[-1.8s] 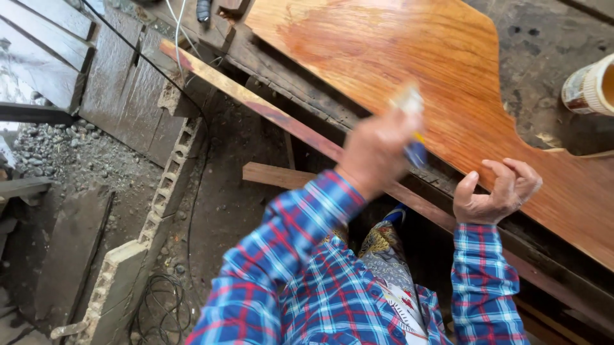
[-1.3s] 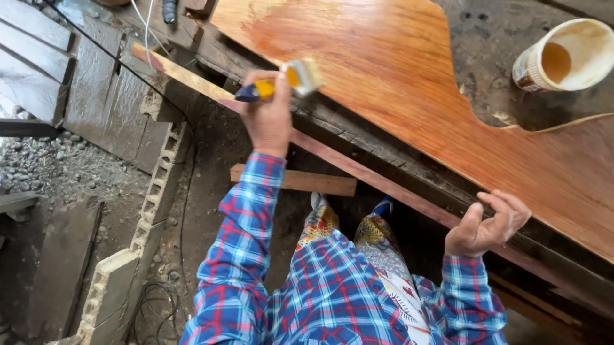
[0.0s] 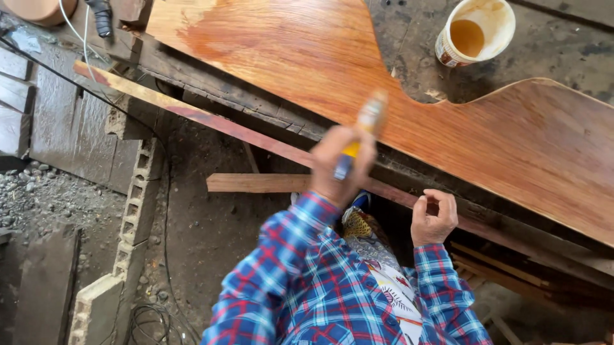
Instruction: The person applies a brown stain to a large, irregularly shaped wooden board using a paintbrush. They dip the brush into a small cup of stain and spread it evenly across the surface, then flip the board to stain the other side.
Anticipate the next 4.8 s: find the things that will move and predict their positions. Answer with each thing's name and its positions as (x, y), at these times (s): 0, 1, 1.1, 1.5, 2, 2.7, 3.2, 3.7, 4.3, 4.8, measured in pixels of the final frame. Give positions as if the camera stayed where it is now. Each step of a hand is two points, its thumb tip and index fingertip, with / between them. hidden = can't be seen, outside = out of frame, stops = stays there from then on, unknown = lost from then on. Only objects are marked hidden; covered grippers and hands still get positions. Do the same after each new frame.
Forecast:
paintbrush with yellow and blue handle: (360, 137) outside outside outside outside (238, 35) (241, 76) (113, 38) (265, 83) (119, 52)
left hand: (369, 141)/(367, 139) (179, 4)/outside (195, 3)/outside outside outside (155, 14)/outside (247, 72)/(246, 75) (142, 36)/(135, 42) (262, 80)/(265, 83) (130, 42)/(130, 44)
right hand: (426, 195)/(426, 193) (382, 178)/(385, 176) (381, 178)/(385, 176) (381, 178)/(385, 177) (380, 177)/(386, 178) stops

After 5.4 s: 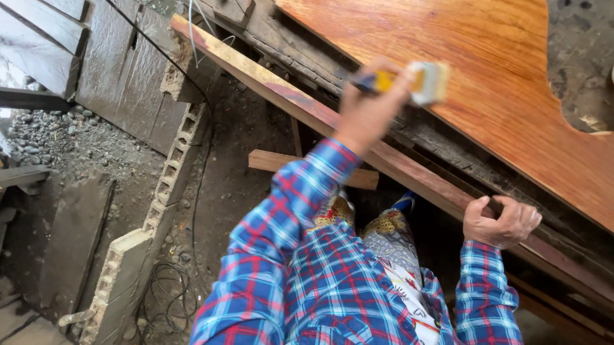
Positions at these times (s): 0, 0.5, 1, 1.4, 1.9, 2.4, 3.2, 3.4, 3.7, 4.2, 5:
paintbrush with yellow and blue handle: (401, 82) (352, 45) (446, 61) (348, 15) (442, 68) (397, 44) (324, 6) (379, 60) (592, 204) (448, 75) (546, 148)
left hand: (410, 77)/(404, 82) (345, 55)/(362, 33) (458, 50)/(453, 65) (343, 23)/(358, 7) (458, 67)/(455, 66) outside outside/(340, 8) (382, 55)/(391, 48) (598, 209)/(591, 207) (465, 73)/(460, 78) (555, 147)/(553, 144)
right hand: (489, 199)/(498, 201) (489, 200)/(497, 202) (491, 200)/(500, 202) (488, 199)/(497, 201) (491, 200)/(500, 201) (489, 200)/(498, 201) (508, 226)/(516, 226) (530, 245)/(533, 245) (571, 267)/(579, 265) outside (567, 344)/(578, 344)

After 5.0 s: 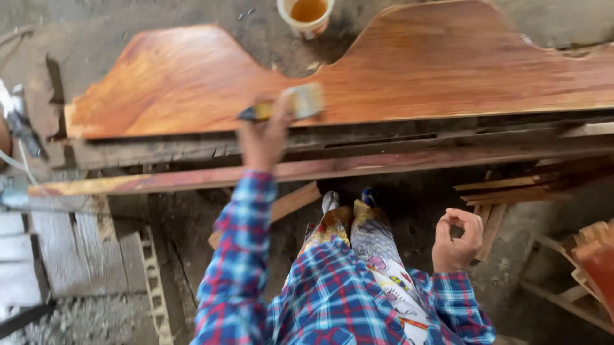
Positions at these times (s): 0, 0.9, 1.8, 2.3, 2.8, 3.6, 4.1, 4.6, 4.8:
paintbrush with yellow and blue handle: (281, 107) (569, 106) (487, 88) outside (435, 66) outside outside outside outside
left hand: (286, 103)/(281, 103) (581, 108)/(574, 110) (502, 74)/(486, 76) outside (442, 57)/(432, 57) outside outside outside outside
right hand: (449, 218)/(450, 213) (593, 219)/(601, 209) outside (598, 228)/(613, 219) (588, 204)/(601, 196) outside outside outside outside

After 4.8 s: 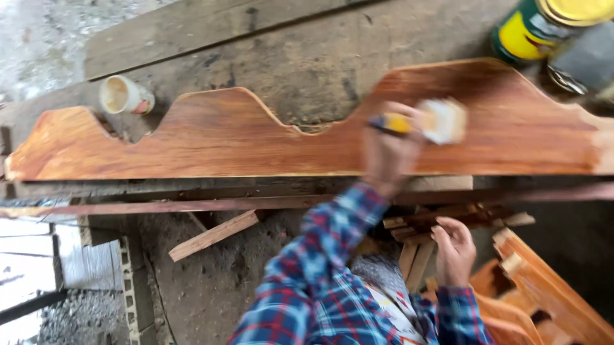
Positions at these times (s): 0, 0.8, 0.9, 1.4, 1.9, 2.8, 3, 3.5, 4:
paintbrush with yellow and blue handle: (417, 123) (136, 225) (108, 229) (47, 120) (96, 90) (106, 90) (111, 80) (196, 88) (329, 22)
small white cup of stain: (126, 96) (126, 96) (126, 96) (126, 96) (126, 96) (123, 90) (129, 80) (217, 99) (347, 33)
left hand: (410, 117)/(410, 117) (132, 217)/(134, 219) (102, 221)/(107, 221) (35, 111)/(46, 115) (99, 85)/(101, 87) (146, 97)/(106, 77) (152, 90)/(116, 66) (237, 126)/(211, 71) (363, 59)/(331, 2)
right hand: (436, 227)/(440, 220) (403, 207)/(407, 208) (387, 204)/(391, 205) (313, 208)/(316, 202) (291, 218)/(292, 215) (259, 158)/(254, 154) (259, 167)/(257, 163) (273, 180)/(279, 166) (391, 234)/(399, 227)

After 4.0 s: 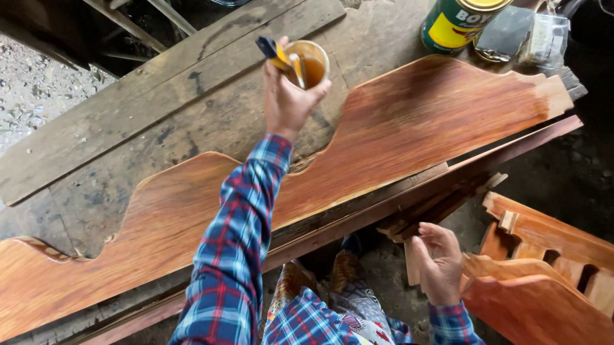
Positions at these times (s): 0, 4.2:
large wavy-edged wooden board: (273, 201) (293, 192)
left hand: (326, 84)/(280, 42) (58, 212)/(105, 227)
right hand: (416, 237)/(421, 227) (489, 126)/(488, 111)

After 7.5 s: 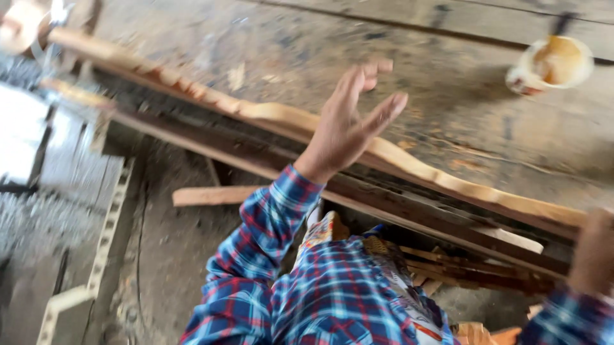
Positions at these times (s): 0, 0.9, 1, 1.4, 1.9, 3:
paintbrush with yellow and blue handle: (555, 46) (540, 47) (552, 45) (577, 48) (576, 47) (552, 77)
large wavy-edged wooden board: (336, 144) (486, 189) (493, 190) (506, 191) stops
left hand: (400, 103)/(390, 69) (571, 44)/(540, 50) (584, 42)/(551, 52) (607, 47)/(583, 51) (610, 47)/(578, 56) (571, 87)/(574, 76)
right hand: (599, 222)/(591, 225) outside stops

